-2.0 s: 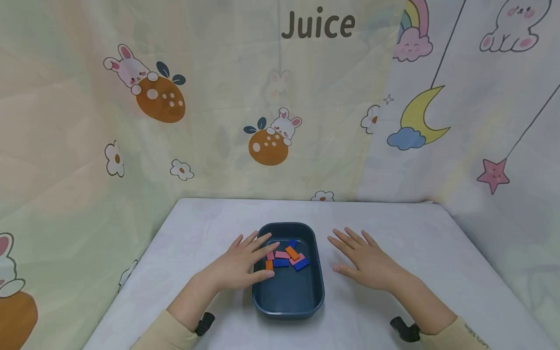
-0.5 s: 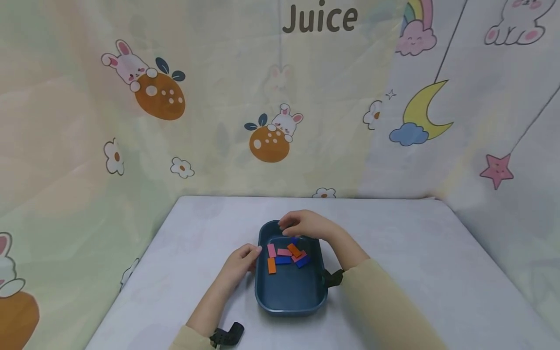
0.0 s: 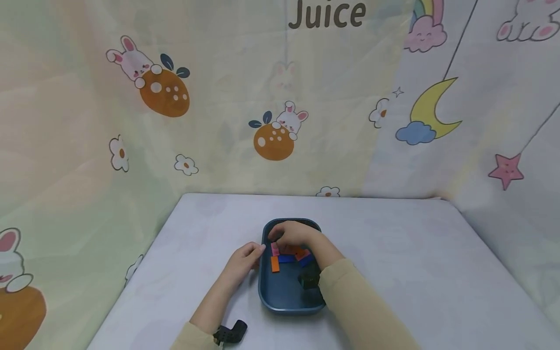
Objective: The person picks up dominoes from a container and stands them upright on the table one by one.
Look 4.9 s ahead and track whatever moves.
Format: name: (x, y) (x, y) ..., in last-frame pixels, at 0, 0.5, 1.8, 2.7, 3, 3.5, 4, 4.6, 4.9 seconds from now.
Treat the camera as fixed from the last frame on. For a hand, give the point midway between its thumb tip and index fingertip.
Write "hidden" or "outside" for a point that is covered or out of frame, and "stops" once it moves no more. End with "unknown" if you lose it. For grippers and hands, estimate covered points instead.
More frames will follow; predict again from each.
pink domino: (275, 250) (276, 250) (274, 254) (320, 222) (341, 237) (347, 243) stops
right hand: (272, 244) (273, 250) (274, 257) (321, 225) (343, 236) (351, 245) (352, 246) (349, 233) (324, 226)

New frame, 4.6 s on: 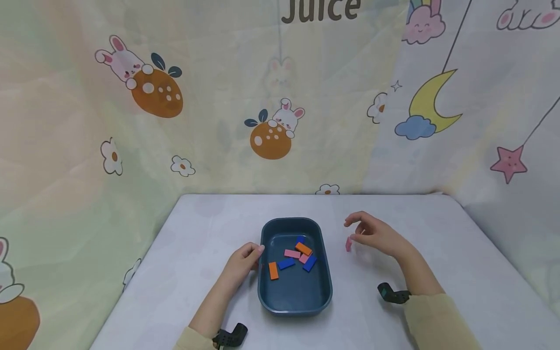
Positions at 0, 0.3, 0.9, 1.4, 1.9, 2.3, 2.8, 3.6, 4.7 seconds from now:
orange domino: (273, 270) (273, 270) (273, 270) (273, 271) (274, 252) (278, 249) (277, 250) (274, 242) (339, 223)
right hand: (349, 232) (323, 226) (280, 243) (272, 264) (273, 253) (275, 254) (277, 256) (275, 246) (343, 222)

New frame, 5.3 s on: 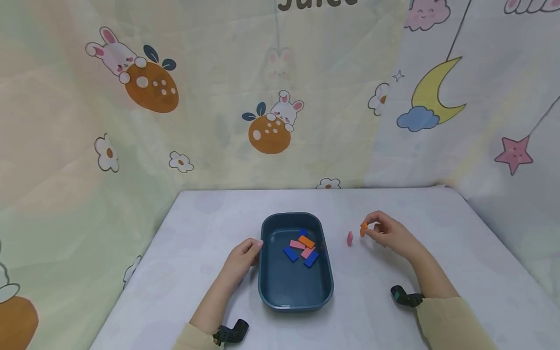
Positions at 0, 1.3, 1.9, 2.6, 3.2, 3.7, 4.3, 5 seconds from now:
blue domino: (291, 254) (291, 254) (291, 254) (291, 254) (291, 254) (285, 251) (283, 249) (280, 244)
right hand: (368, 229) (367, 235) (350, 220) (299, 216) (280, 236) (277, 249) (282, 246) (282, 247)

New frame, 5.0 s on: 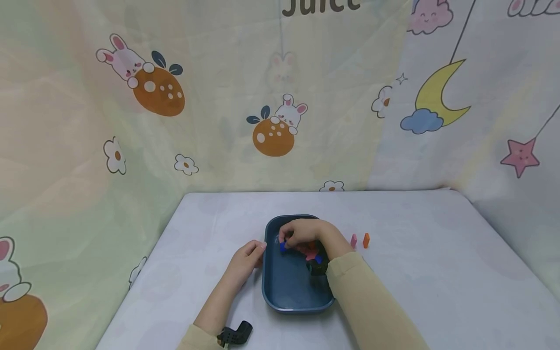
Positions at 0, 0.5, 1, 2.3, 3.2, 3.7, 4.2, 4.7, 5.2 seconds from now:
blue domino: (283, 246) (286, 238) (282, 232) (351, 211) (380, 233) (379, 239) stops
right hand: (286, 249) (288, 237) (281, 236) (350, 215) (380, 236) (380, 240) (380, 241) (381, 229) (351, 215)

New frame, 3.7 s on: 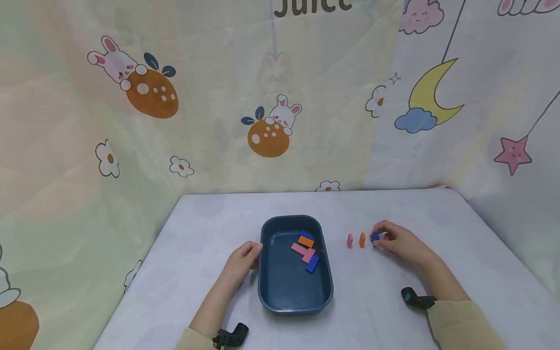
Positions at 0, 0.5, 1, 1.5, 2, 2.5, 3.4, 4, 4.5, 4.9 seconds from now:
orange domino: (305, 241) (305, 241) (305, 241) (305, 241) (305, 241) (305, 241) (296, 246) (291, 243) stops
left hand: (264, 250) (265, 250) (264, 249) (264, 249) (264, 250) (262, 237) stops
right hand: (376, 240) (375, 240) (377, 228) (346, 215) (300, 219) (286, 234) (285, 240) (290, 248) stops

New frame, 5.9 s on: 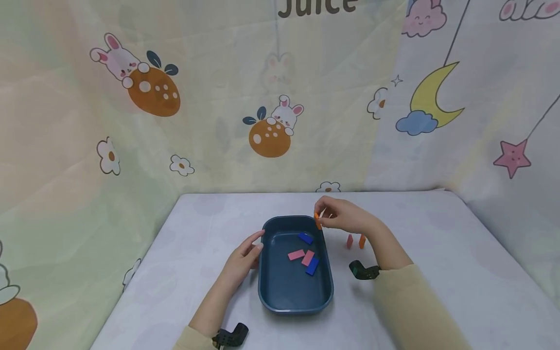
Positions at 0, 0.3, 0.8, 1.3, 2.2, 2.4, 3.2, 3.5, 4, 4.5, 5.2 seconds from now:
orange domino: (318, 221) (343, 219) (374, 223) (386, 236) (384, 239) stops
right hand: (320, 220) (346, 218) (379, 220) (392, 232) (390, 238) (390, 238) (393, 231) (388, 225) (343, 221) (300, 229) (283, 252)

